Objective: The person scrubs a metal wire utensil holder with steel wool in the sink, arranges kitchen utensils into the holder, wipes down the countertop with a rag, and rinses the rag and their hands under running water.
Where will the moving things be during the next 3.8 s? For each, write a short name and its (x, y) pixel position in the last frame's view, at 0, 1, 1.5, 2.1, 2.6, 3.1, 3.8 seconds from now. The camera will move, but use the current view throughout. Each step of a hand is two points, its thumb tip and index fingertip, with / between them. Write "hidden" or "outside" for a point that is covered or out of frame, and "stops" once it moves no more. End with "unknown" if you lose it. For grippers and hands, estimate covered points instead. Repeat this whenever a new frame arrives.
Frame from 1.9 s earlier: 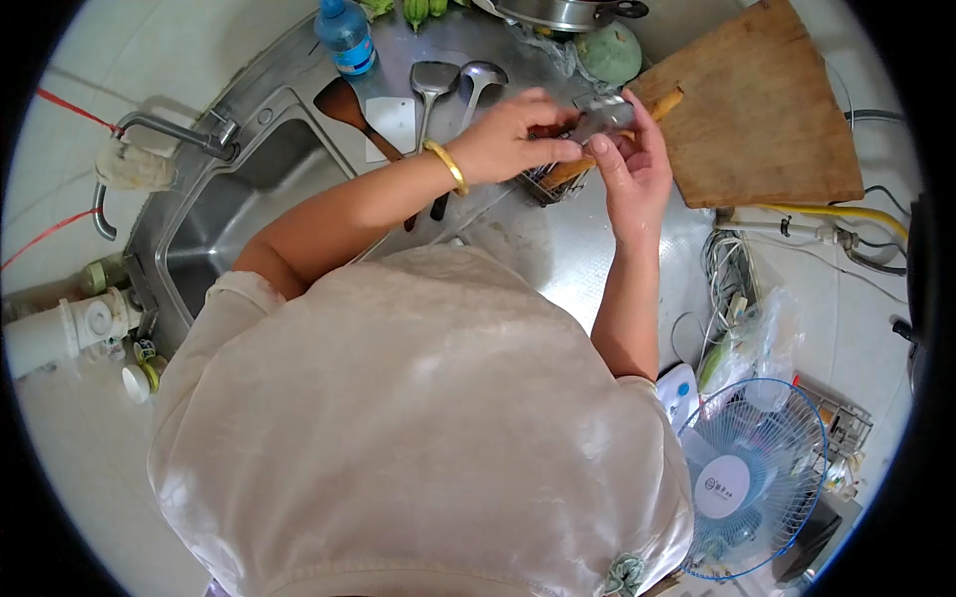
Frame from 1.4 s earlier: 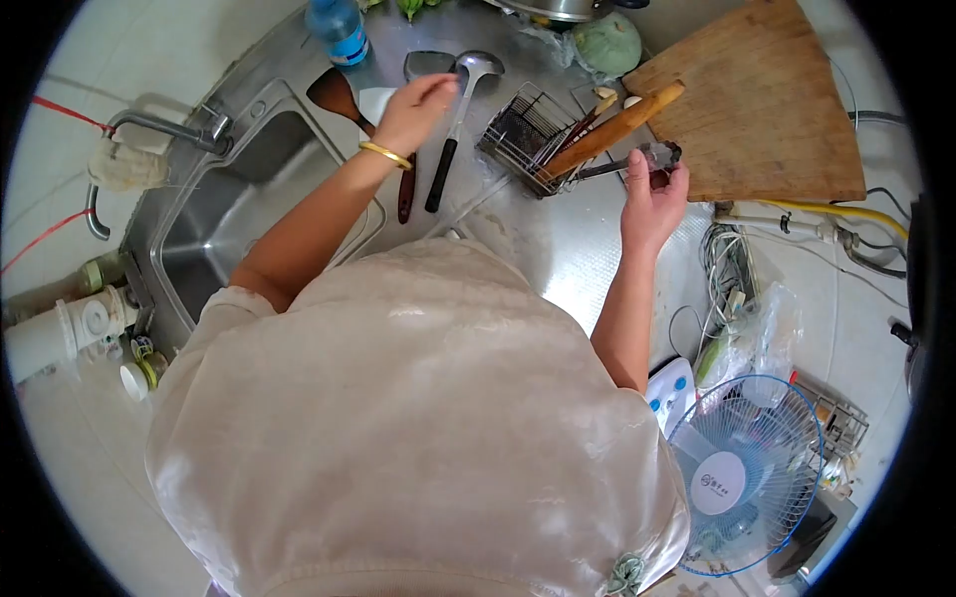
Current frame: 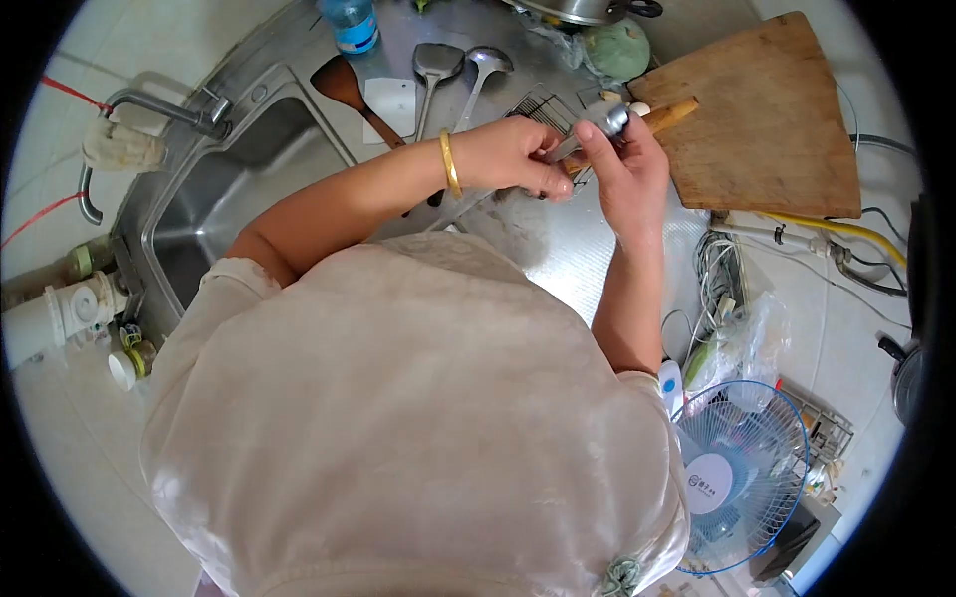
metal tongs: (575, 139) (550, 147) (593, 170) stops
wooden spatula: (356, 99) (356, 99) (353, 100) (346, 101) (340, 114) (328, 133) (338, 117)
white plastic dough scraper: (390, 109) (390, 109) (390, 109) (390, 109) (390, 109) (384, 109) (527, 103)
left hand: (566, 185)/(559, 173) (518, 154)/(526, 142) (402, 128)/(401, 128) (377, 111)/(352, 109) (356, 123)/(334, 116) (343, 138)/(341, 138) (353, 119)/(371, 121)
right hand: (582, 127)/(586, 126) (564, 184)/(572, 173) (603, 179)/(620, 158) (414, 183)/(411, 160) (403, 163)/(411, 150) (392, 125)/(384, 103) (567, 122)/(565, 103)

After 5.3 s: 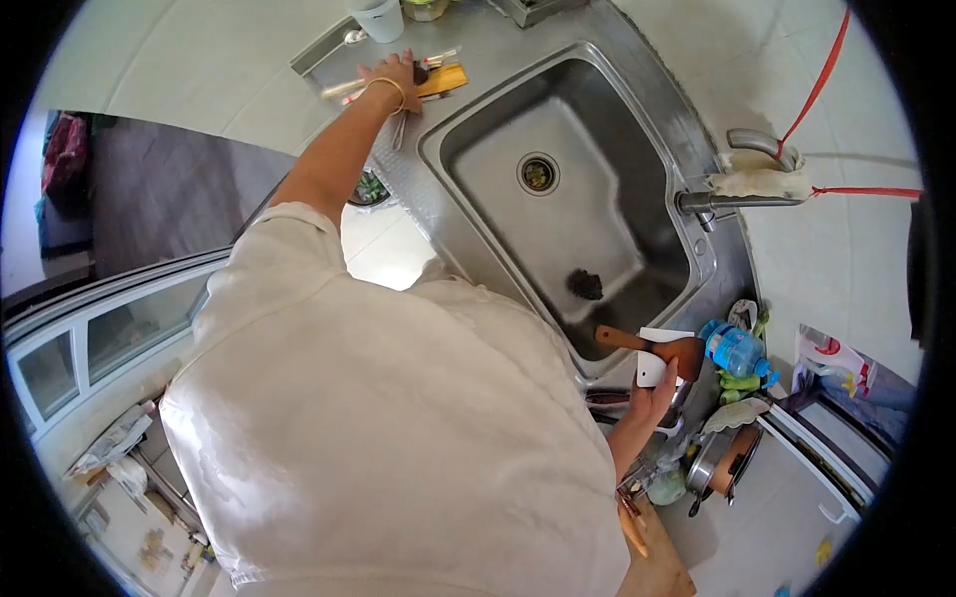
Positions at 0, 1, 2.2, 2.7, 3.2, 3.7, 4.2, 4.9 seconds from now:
wooden spatula: (660, 349) (639, 391) (665, 369) stops
white plastic dough scraper: (660, 360) (634, 397) hidden (667, 408) stops
bundle of wrapped chopsticks and small utensils: (406, 78) (400, 80) (653, 562) (650, 574) (666, 546) (655, 533) (662, 530) (669, 534)
metal spoon: (409, 76) (402, 79) (648, 500) (616, 550) (615, 548) (628, 532) (646, 509) (650, 493)
left hand: (416, 108)/(406, 53) (413, 84)/(399, 66) (658, 514)/(665, 505) (650, 530)/(659, 522) (655, 514)/(666, 506) (662, 497)/(664, 498) (674, 495)/(686, 469) (667, 506)/(668, 502)
right hand: (677, 362)/(669, 352) (648, 401)/(645, 400) (634, 504)/(635, 506) (610, 546)/(613, 548) (618, 544)/(616, 543) (628, 531)/(627, 529) (645, 506)/(644, 504) (656, 509)/(656, 506)

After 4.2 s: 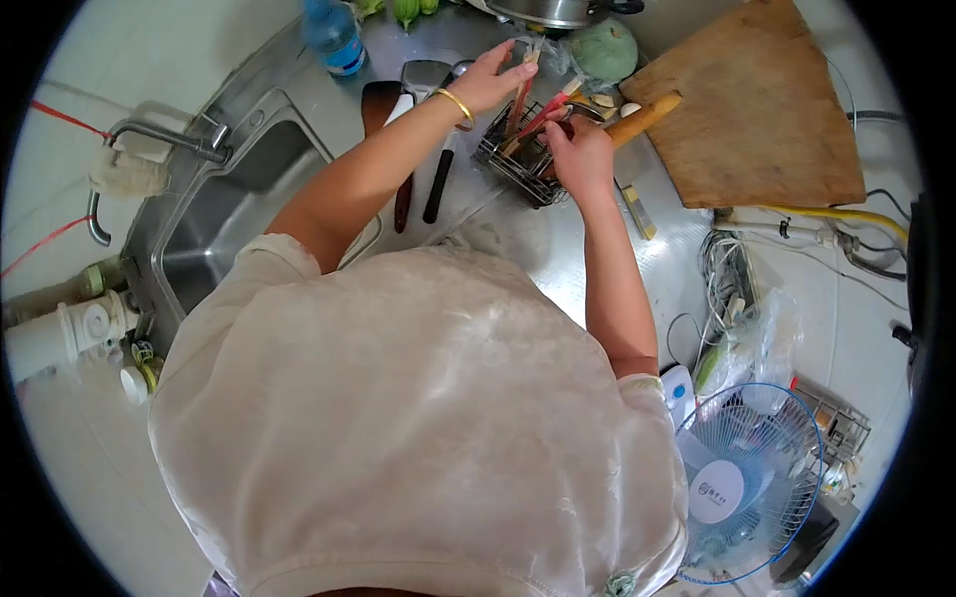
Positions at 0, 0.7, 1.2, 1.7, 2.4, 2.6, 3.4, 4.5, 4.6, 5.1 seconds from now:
wooden spatula: (378, 116) (378, 116) (369, 132) (370, 136) (382, 129) (392, 129) (507, 40) (560, 102) stops
white plastic dough scraper: (400, 110) (400, 110) (400, 110) (400, 110) (400, 110) (400, 110) (400, 110) (400, 110) (370, 131) (378, 140)
metal spatula with dark red handle: (414, 119) (414, 119) (414, 119) (414, 119) (422, 111) (434, 114) (640, 103) (604, 70) stops
bundle of wrapped chopsticks and small utensils: (535, 110) (525, 102) (519, 90) stops
metal spoon: (565, 116) (537, 113) (519, 111) (519, 111) (519, 111) (519, 111) hidden hidden hidden hidden
left hand: (534, 70)/(510, 48) (557, 78)/(557, 73) (392, 126)/(365, 115) (405, 176)/(364, 136) (394, 182)/(372, 133) (400, 180)/(379, 131) (525, 79)/(526, 70) (444, 97)/(434, 92) (406, 114)/(388, 95) (386, 153)/(356, 110)
right hand: (549, 124)/(551, 123) (544, 106)/(546, 104) (470, 207)/(466, 188) (423, 188)/(435, 147) (400, 132)/(419, 129) (409, 136)/(417, 138) (593, 119)/(596, 115) (500, 168)/(503, 162) (457, 197)/(462, 181) (418, 165)/(433, 165)

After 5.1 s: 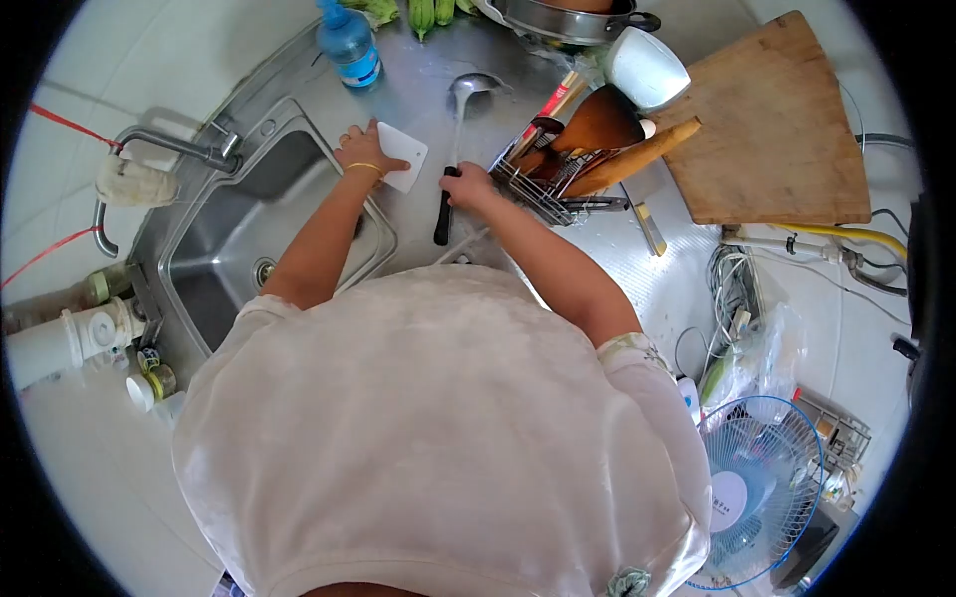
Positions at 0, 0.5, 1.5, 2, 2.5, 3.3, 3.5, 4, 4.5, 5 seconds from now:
metal tongs: (597, 203) hidden hidden hidden hidden hidden hidden hidden (578, 224) hidden
wooden spatula: (592, 128) (592, 128) (592, 128) (592, 128) (592, 128) (592, 128) (592, 128) (592, 128) (591, 157) (550, 185)
white plastic dough scraper: (394, 155) (410, 140) (608, 165) (643, 225) (620, 206) (595, 202) (600, 210) (596, 217) (577, 207) (489, 201)
metal spatula with dark red handle: (624, 90) (624, 90) (624, 90) (624, 90) (624, 90) (624, 90) (624, 90) (624, 90) (648, 135) (597, 195)
steel ladle with black handle: (456, 149) (677, 96) (596, 102) (596, 102) (596, 102) (596, 102) (596, 102) (596, 102) (601, 125) (615, 150)
bundle of wrapped chopsticks and small utensils: (550, 107) (550, 107) (550, 107) (550, 107) (550, 107) (550, 107) (550, 107) (550, 107) (564, 120) (563, 145)
metal wire utensil holder: (547, 175) (547, 175) (547, 175) (547, 175) (547, 175) (547, 175) (547, 175) (547, 175) (553, 195) (493, 186)
left hand: (403, 168)/(372, 123) (392, 125)/(392, 119) (578, 145)/(582, 129) (548, 160)/(553, 137) (540, 199)/(541, 162) (550, 225)/(533, 212) (557, 240)/(529, 216) (559, 240)/(532, 215) (528, 211)/(512, 201) (443, 189)/(429, 170)
right hand: (436, 182)/(450, 181) (571, 143)/(597, 145) (620, 174)/(641, 158) (676, 204)/(682, 186) (655, 169)/(652, 163) (615, 165)/(612, 167) (625, 171)/(619, 172) (606, 166)/(614, 165) (630, 179)/(613, 170) (577, 192)/(565, 178)

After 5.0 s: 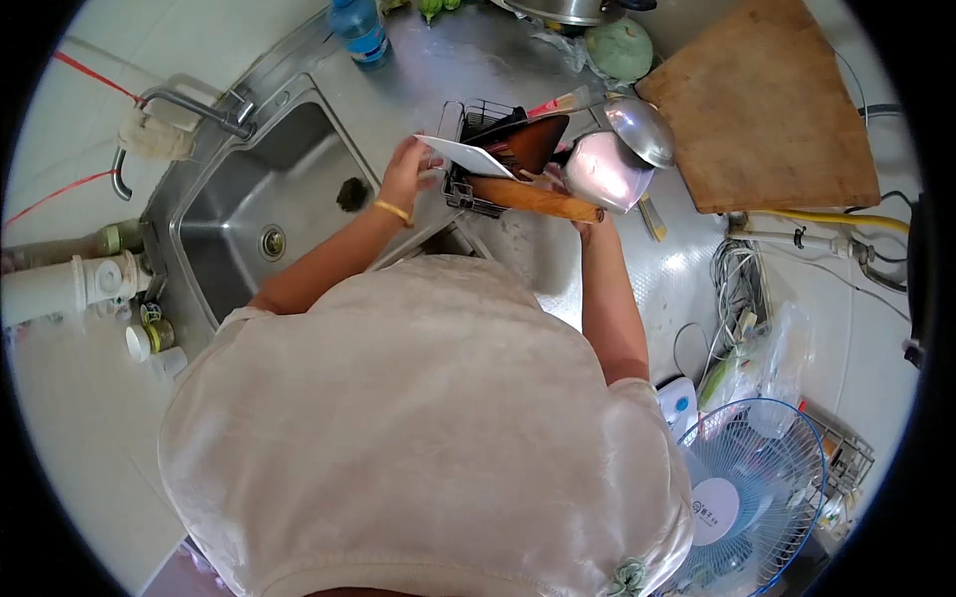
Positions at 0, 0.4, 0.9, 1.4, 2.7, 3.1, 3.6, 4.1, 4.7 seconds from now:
wooden spatula: (529, 143) (527, 147) (520, 172) (461, 363) outside outside hidden hidden hidden
white plastic dough scraper: (466, 155) (465, 157) (481, 132) (531, 225) (627, 572) (667, 573) (721, 532) (757, 488) (779, 467)
metal spatula with dark red handle: (583, 161) (577, 164) (523, 211) (467, 367) outside outside (701, 562) (740, 516) (765, 489)
steel ladle with black handle: (586, 101) (583, 102) (569, 193) (495, 404) outside outside (703, 578) (744, 531) (765, 509)
bundle of wrapped chopsticks and small utensils: (545, 107) (541, 108) (565, 163) (538, 360) outside hidden hidden hidden hidden
metal wire utensil holder: (487, 157) (485, 158) (497, 161) (513, 270) (615, 585) (656, 586) (708, 546) (747, 499) (767, 479)
left hand: (429, 148)/(421, 135) (502, 248)/(439, 179) (488, 200)/(473, 150) (483, 289)/(506, 238) (596, 573)/(615, 571) (641, 582)/(659, 570) (694, 541)/(712, 526) (737, 493)/(747, 482) (760, 485)/(763, 477)
right hand: (568, 163)/(557, 150) (564, 134)/(542, 125) (567, 159)/(535, 149) unknown

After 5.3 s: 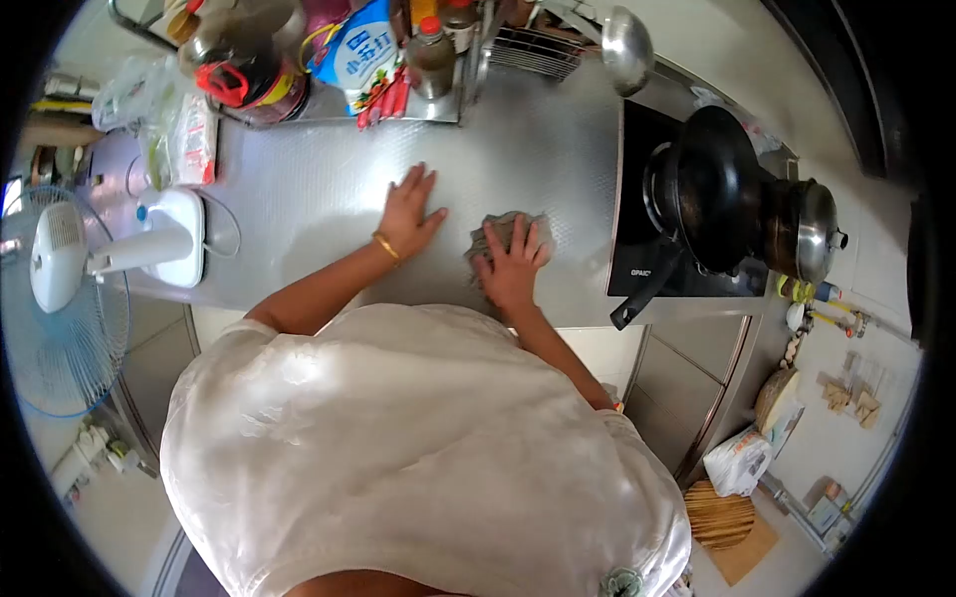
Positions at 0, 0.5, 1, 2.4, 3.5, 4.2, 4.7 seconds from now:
gray rag: (511, 248) (536, 118) (477, 229) (132, 280) (73, 325) (76, 272) (102, 230)
left hand: (442, 211)/(432, 173) (356, 223)/(336, 200) (335, 285)/(310, 263) (159, 430)/(162, 429) (82, 367)/(82, 363) (74, 327)/(77, 323) (80, 305)/(77, 295)
right hand: (483, 259)/(495, 224) (502, 115)/(524, 92) (447, 240)/(467, 201) (121, 292)/(117, 272) (68, 329)/(67, 325) (72, 278)/(70, 275) (88, 235)/(88, 223)

